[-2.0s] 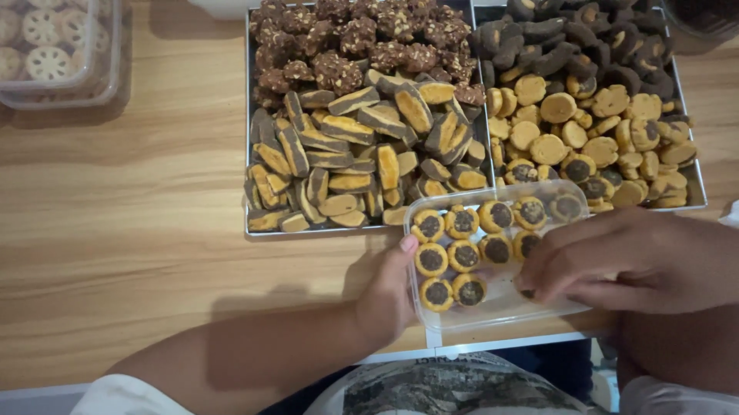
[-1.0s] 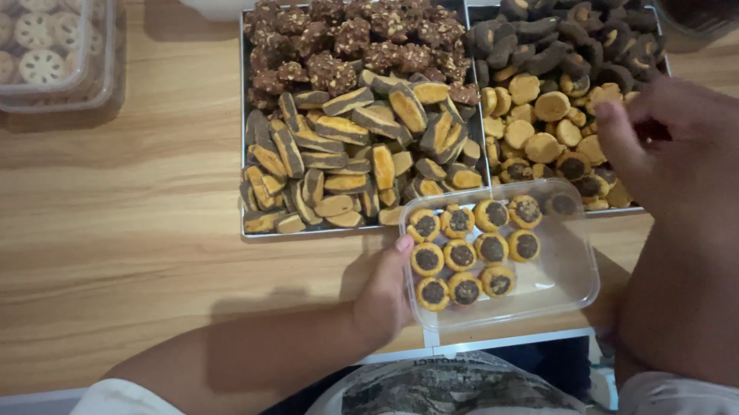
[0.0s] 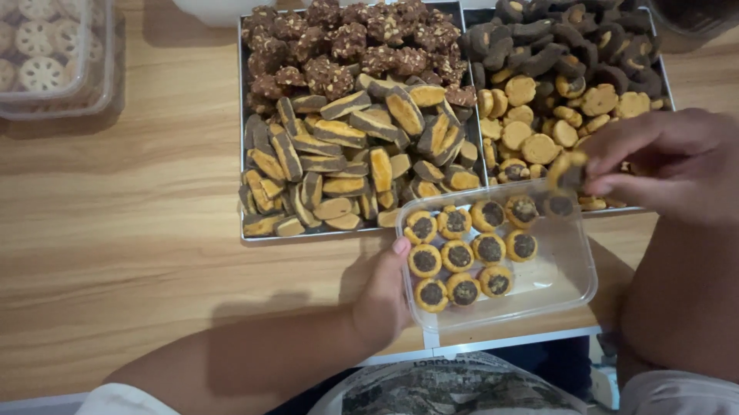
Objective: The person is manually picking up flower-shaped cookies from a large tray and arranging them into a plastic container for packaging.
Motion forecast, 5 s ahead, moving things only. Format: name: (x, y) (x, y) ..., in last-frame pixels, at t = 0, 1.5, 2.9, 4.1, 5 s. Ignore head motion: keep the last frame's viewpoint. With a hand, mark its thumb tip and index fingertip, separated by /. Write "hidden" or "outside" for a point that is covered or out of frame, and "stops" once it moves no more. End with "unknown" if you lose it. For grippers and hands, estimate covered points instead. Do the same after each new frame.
chocolate-centered flower cookie: (568, 173) (551, 280) (532, 277) stops
chocolate-centered flower cookie: hidden hidden hidden (577, 209) (546, 208)
right hand: (586, 179)/(591, 150) (570, 297)/(532, 267) (637, 128)/(621, 135) (594, 216)/(558, 196) (603, 243)/(564, 225)

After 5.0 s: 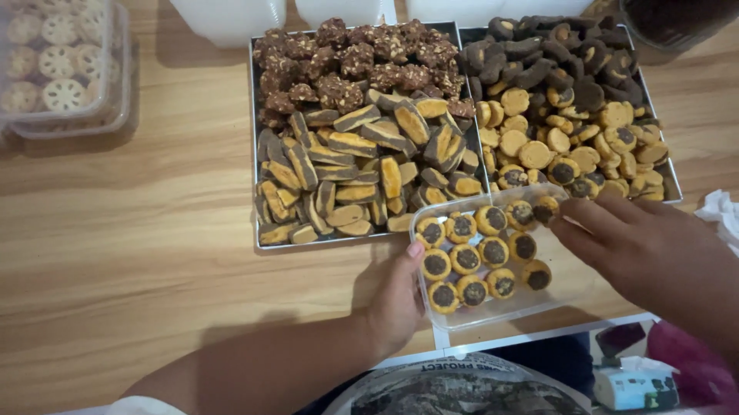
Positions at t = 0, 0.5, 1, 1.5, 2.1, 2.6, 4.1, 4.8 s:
chocolate-centered flower cookie: hidden hidden hidden hidden (583, 108) (586, 190) (549, 233) (546, 236)
right hand: (601, 241)/(564, 225) (625, 182)/(612, 166) (629, 151)/(624, 127) (596, 120)/(596, 96) (578, 115)/(579, 101) (596, 201)/(597, 170) (606, 276)/(550, 242) (595, 257)/(560, 235)

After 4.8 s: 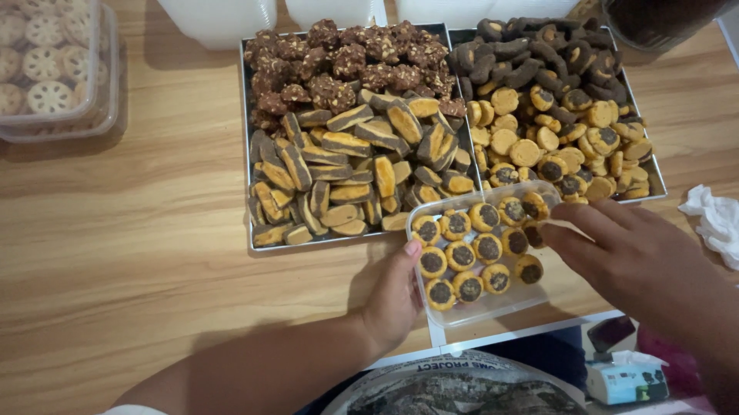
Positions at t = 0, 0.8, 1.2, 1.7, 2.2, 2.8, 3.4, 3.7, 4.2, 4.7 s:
chocolate-centered flower cookie: (604, 138) (602, 138) (601, 141) (586, 216) (559, 258) (553, 263) stops
chocolate-centered flower cookie: hidden hidden hidden hidden hidden hidden hidden (554, 166) (577, 161) (432, 230)
left hand: (413, 241)/(450, 237) (413, 241)/(451, 240) (411, 243)/(447, 240) (411, 245)/(440, 239) (409, 243)/(441, 239) (408, 244)/(443, 237) (412, 246)/(438, 240) (414, 241)/(438, 242) (415, 243)/(446, 236) (416, 246)/(444, 251)
right hand: (583, 254)/(549, 232) (617, 154)/(608, 130) (604, 155)/(602, 128) (598, 234)/(598, 200) (583, 286)/(562, 269) (592, 286)/(558, 266) (557, 186)/(540, 159) (557, 179)/(546, 162) (567, 172)/(567, 155) (450, 253)/(442, 238)

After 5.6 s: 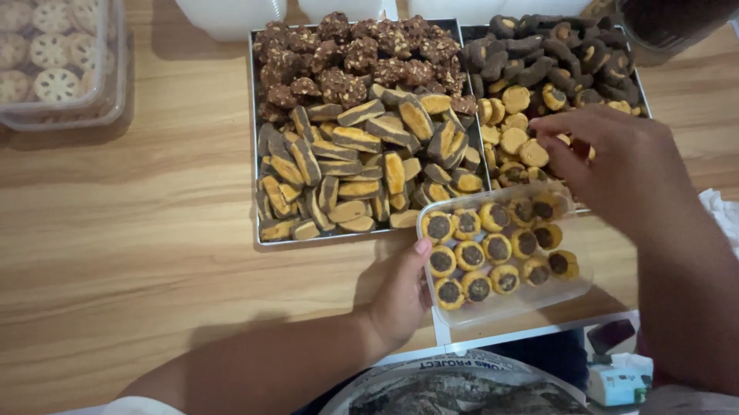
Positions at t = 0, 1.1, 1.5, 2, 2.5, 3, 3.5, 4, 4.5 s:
chocolate-centered flower cookie: (545, 130) (466, 220) stops
chocolate-centered flower cookie: hidden hidden (566, 161) (565, 159) (581, 163) (500, 214) stops
chocolate-centered flower cookie: hidden hidden hidden hidden hidden (599, 146) (599, 146) (605, 148) (531, 215)
right hand: (540, 145)/(529, 129) (485, 245)/(477, 230) (590, 141)/(588, 135) (566, 163)/(559, 140) (576, 180)/(575, 161) (505, 228)/(507, 218) (571, 194)/(563, 177) (605, 156)/(606, 140) (551, 228)/(545, 208)

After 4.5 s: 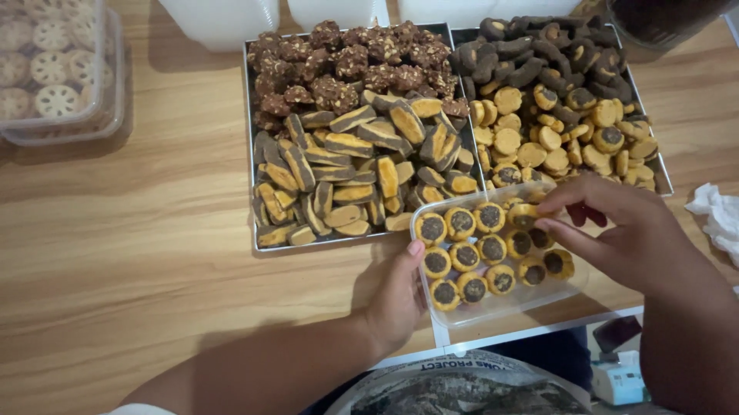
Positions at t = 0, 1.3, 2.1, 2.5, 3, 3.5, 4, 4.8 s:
chocolate-centered flower cookie: hidden (576, 134) (528, 236) stops
chocolate-centered flower cookie: (608, 138) (608, 138) (608, 138) (608, 138) (608, 138) (609, 156) (536, 277) (539, 274)
right hand: (544, 227)/(538, 208) (584, 141)/(589, 129) (540, 260)/(545, 247) (576, 230)/(570, 220) (600, 146)/(620, 127) (608, 170)/(626, 155) (557, 291)/(542, 276) (619, 131)/(624, 121)

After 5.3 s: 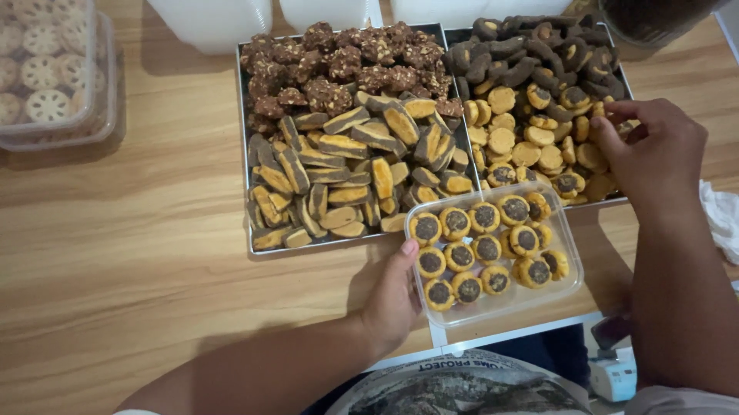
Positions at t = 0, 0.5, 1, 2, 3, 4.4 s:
chocolate-centered flower cookie: (602, 112) (608, 113) (613, 93) (525, 187) (444, 299) (435, 300)
left hand: (409, 242)/(449, 237) (411, 241)/(450, 238) (409, 243)/(444, 236) (407, 243)/(416, 247) (414, 242)/(455, 244) (407, 243)/(446, 236)
right hand: (597, 118)/(609, 108) (612, 115)/(614, 102) (616, 97)/(625, 80) (531, 207)/(547, 204) (482, 316)/(449, 308) (538, 100)/(554, 87)

